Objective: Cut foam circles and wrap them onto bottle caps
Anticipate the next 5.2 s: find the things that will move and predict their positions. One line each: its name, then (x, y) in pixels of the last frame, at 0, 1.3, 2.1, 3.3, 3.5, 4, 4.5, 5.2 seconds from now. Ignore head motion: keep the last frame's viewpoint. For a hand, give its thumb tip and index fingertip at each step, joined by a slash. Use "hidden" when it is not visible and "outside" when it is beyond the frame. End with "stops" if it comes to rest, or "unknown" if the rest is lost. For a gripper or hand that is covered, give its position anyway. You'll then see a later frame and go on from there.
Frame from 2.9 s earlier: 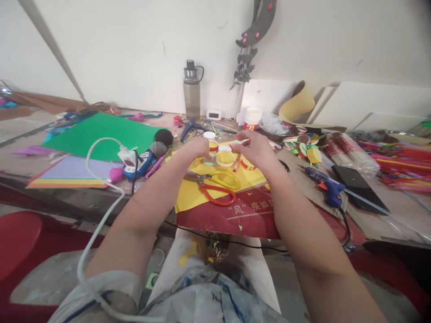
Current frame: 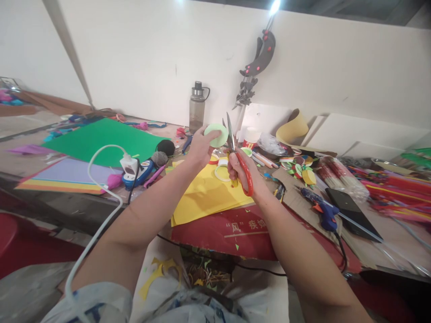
right hand: (229, 151)/(224, 156) (226, 152)/(226, 158) (224, 152)/(227, 161) stops

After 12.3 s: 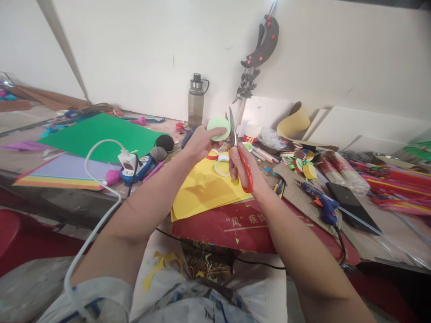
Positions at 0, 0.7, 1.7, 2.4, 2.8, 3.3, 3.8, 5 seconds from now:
right hand: (230, 145)/(231, 156) (228, 145)/(230, 156) (224, 146)/(230, 158) (224, 148)/(229, 156) stops

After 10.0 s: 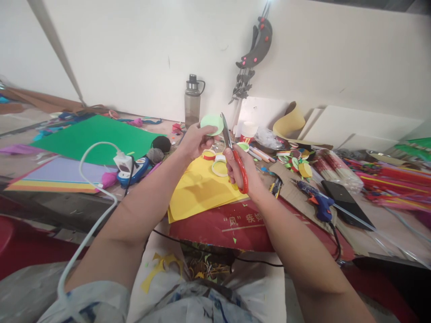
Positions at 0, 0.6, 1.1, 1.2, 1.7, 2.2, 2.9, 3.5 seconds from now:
light green and yellow foam circle: (211, 125) (209, 124) (206, 123) (206, 123) (206, 123) (204, 120) (217, 132) (230, 146)
scissors with red and yellow handles: (233, 155) (232, 156) (231, 156) (231, 157) (232, 157) (226, 172) (221, 188) (228, 191)
left hand: (221, 130)/(216, 129) (218, 125)/(214, 126) (217, 124)/(211, 123) (217, 123)/(210, 124) (215, 123)/(210, 123) (212, 120)/(207, 121) (221, 132)/(214, 135) (234, 146)/(226, 145)

